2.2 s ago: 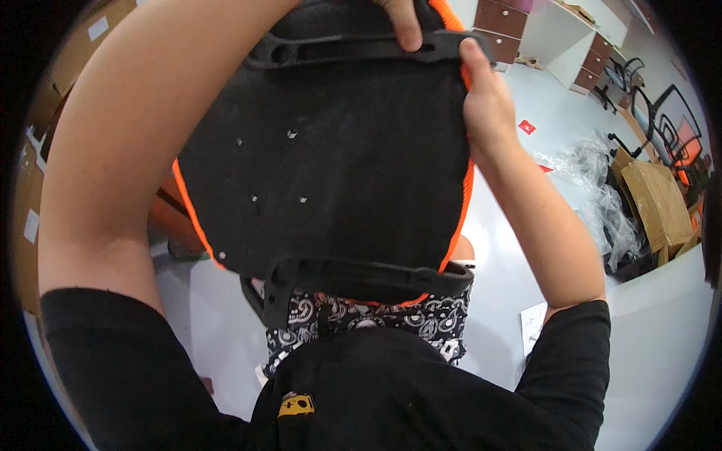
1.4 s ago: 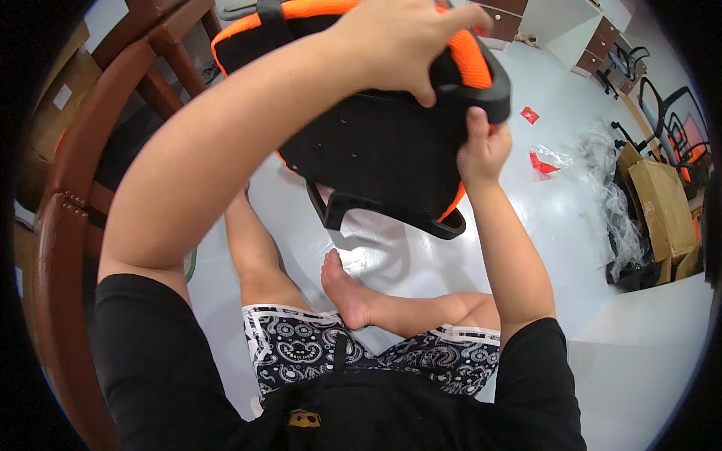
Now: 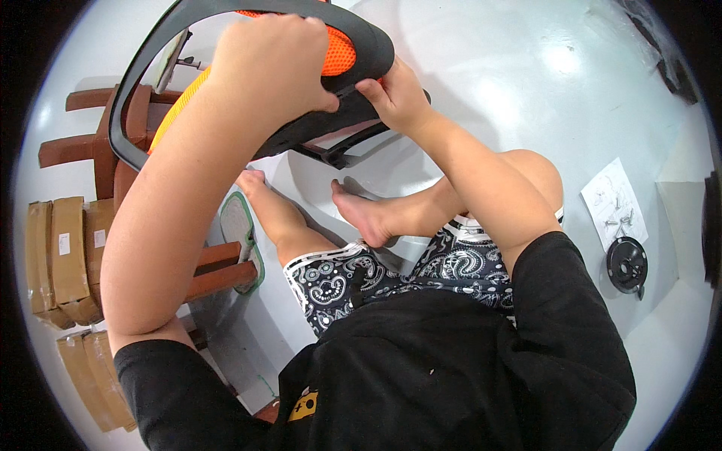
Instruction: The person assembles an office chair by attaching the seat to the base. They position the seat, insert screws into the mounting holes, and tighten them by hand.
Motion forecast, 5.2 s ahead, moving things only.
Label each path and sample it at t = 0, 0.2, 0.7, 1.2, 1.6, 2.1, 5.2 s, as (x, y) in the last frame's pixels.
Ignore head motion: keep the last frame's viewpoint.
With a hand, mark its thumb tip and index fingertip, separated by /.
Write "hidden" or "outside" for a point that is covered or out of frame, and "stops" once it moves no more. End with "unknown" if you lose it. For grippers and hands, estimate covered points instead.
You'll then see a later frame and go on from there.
orange and black office chair seat with backrest and armrests: (310, 96) (307, 99) (291, 97) (282, 94) (255, 92) (230, 119) (229, 158)
left hand: (319, 105)/(295, 47) (322, 98)/(296, 46) (310, 104)/(301, 64) (279, 82)/(278, 38) (208, 78)/(192, 49) (144, 131)/(123, 86) unknown
right hand: (353, 89)/(352, 55) (348, 87)/(348, 52) (344, 92)/(346, 58) (415, 59)/(429, 51) (362, 134)/(385, 119) (338, 164)/(340, 163) (341, 156)/(366, 122)

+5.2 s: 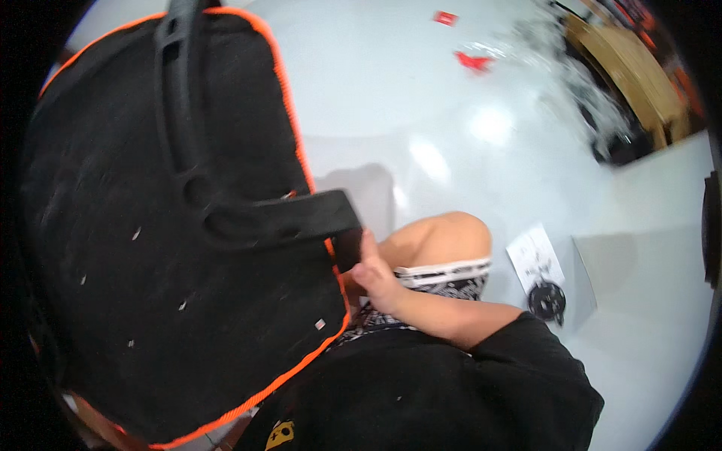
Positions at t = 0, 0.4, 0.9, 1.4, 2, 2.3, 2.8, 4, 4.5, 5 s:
orange and black office chair seat with backrest and armrests: (180, 237) (162, 243) (142, 250) (127, 256) (207, 185) (216, 190) (298, 139) hidden hidden outside
right hand: (364, 263)/(363, 215) (484, 292)/(500, 276) (450, 335)/(452, 311) (457, 339)/(456, 317) (460, 305)/(458, 289) (474, 313)/(473, 298) (437, 169)/(411, 181) outside outside outside

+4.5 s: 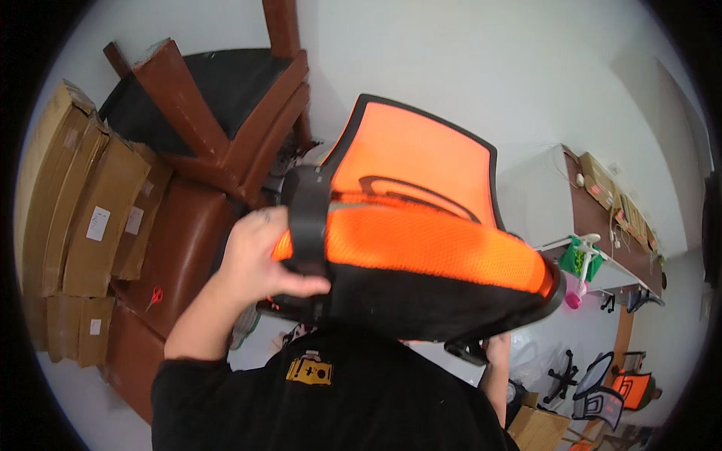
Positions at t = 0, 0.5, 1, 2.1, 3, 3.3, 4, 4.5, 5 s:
orange and black office chair seat with backrest and armrests: (412, 259) (377, 179) (342, 171) (350, 184) (379, 208) (387, 218) (393, 270) (394, 274) (392, 285)
left hand: (325, 287)/(313, 224) (339, 135)/(317, 121) (306, 132)/(299, 130) (354, 205)/(353, 181) (385, 231)/(390, 208) (396, 247)/(403, 226) (382, 308)/(400, 293) (380, 293)/(400, 282) (383, 302)/(403, 290)
right hand: (487, 325)/(491, 313) (460, 201)/(459, 190) (398, 164)/(400, 163) (375, 229)/(365, 225) (398, 249)/(392, 244) (402, 265)/(398, 259) (384, 325)/(379, 318) (389, 313)/(391, 307) (399, 316)/(398, 310)

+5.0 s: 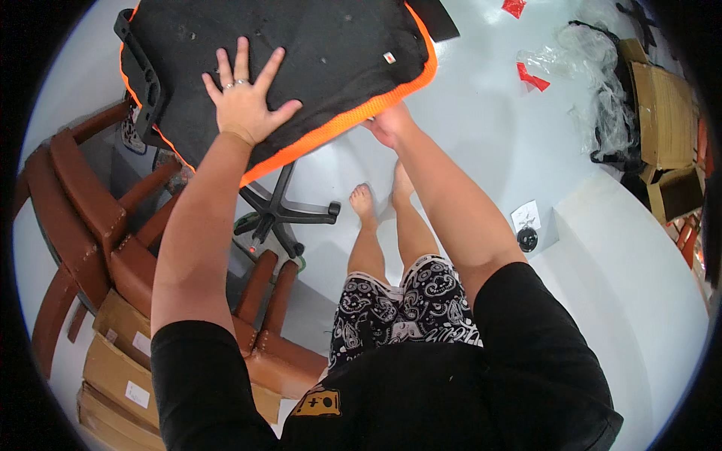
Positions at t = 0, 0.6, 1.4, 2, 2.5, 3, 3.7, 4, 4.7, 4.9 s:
orange and black office chair seat with backrest and armrests: (276, 68) (369, 111) (364, 129) (367, 120) (384, 133) (403, 133) (278, 117) (288, 120) (389, 175) (387, 177)
left hand: (299, 101)/(288, 50) (415, 211)/(428, 172) (367, 230)/(332, 223) (294, 197)/(284, 188) (254, 108)/(236, 93) (340, 210)/(319, 186) (196, 194)/(178, 187) (194, 196)/(169, 195) (303, 256)/(299, 237) (290, 248)/(291, 224)
right hand: (361, 86)/(355, 79) (453, 195)/(442, 186) (487, 43)/(514, 14) (488, 148)/(500, 138) (404, 236)/(411, 225) (429, 252)/(432, 240) (369, 303)/(361, 283) (472, 232)/(476, 219) (520, 138)/(522, 120) (538, 121)/(535, 112)

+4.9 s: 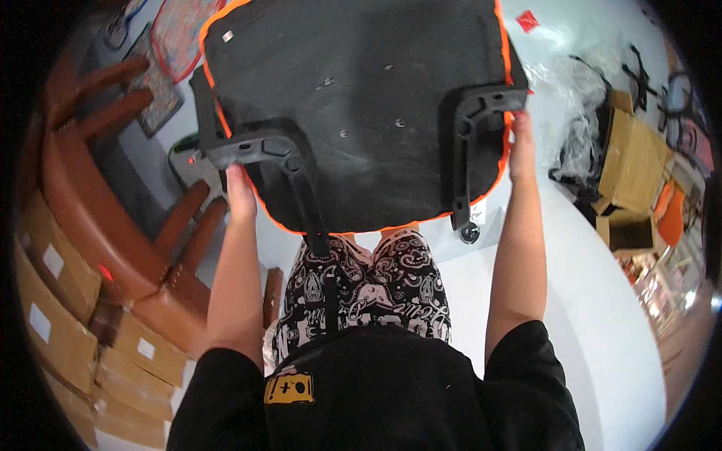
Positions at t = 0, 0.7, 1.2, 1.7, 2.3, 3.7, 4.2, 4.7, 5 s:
orange and black office chair seat with backrest and armrests: (361, 113) (347, 119) (371, 115) (375, 122) (333, 121) (316, 119) (313, 114) (307, 120) (316, 115)
left hand: (235, 162)/(242, 142) (203, 154)/(212, 153) (219, 136)/(238, 144) (228, 154)/(247, 160) (205, 135)/(214, 140) (395, 218)/(395, 147) (392, 217)/(385, 142) (387, 177)/(389, 108) (388, 174)/(390, 109)
right hand: (520, 113)/(517, 108) (478, 87)/(468, 86) (501, 85)/(485, 89) (497, 94)/(476, 103) (486, 88)/(471, 97) (463, 146)/(447, 140) (479, 141)/(465, 136) (514, 119)/(471, 106) (479, 106)/(443, 102)

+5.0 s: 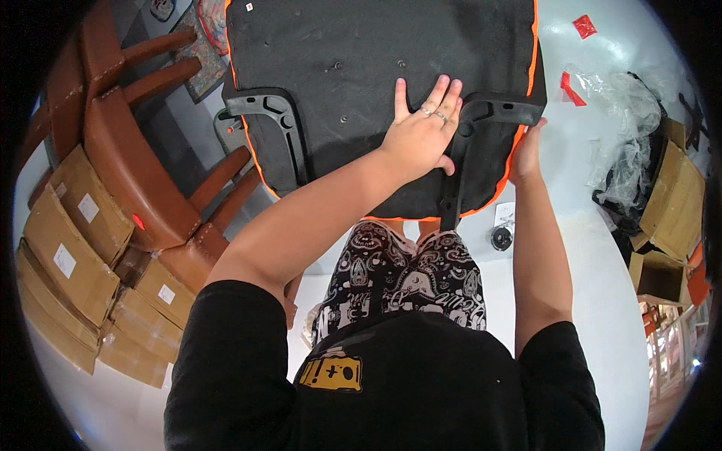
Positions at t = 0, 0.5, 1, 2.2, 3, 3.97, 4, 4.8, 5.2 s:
orange and black office chair seat with backrest and armrests: (378, 96) (370, 93) (366, 89) (346, 27) stops
small bunch of metal screws: hidden hidden hidden (505, 193) (501, 197) (509, 206) (510, 206) (490, 234) hidden
left hand: (449, 169)/(459, 103) (440, 169)/(455, 101) (451, 170)/(465, 94) (366, 230)/(379, 202) (370, 224)/(380, 201) (371, 224)/(378, 200) (371, 225)/(378, 200) (383, 223)/(388, 198) (380, 224)/(389, 200)
right hand: (547, 114)/(510, 103) (516, 111)/(486, 107) (541, 129)/(513, 113) (460, 212)/(458, 212) (494, 195)/(494, 199) (514, 204)/(511, 203) (514, 205)/(511, 204) (494, 236)/(491, 232) (496, 226)/(495, 226)

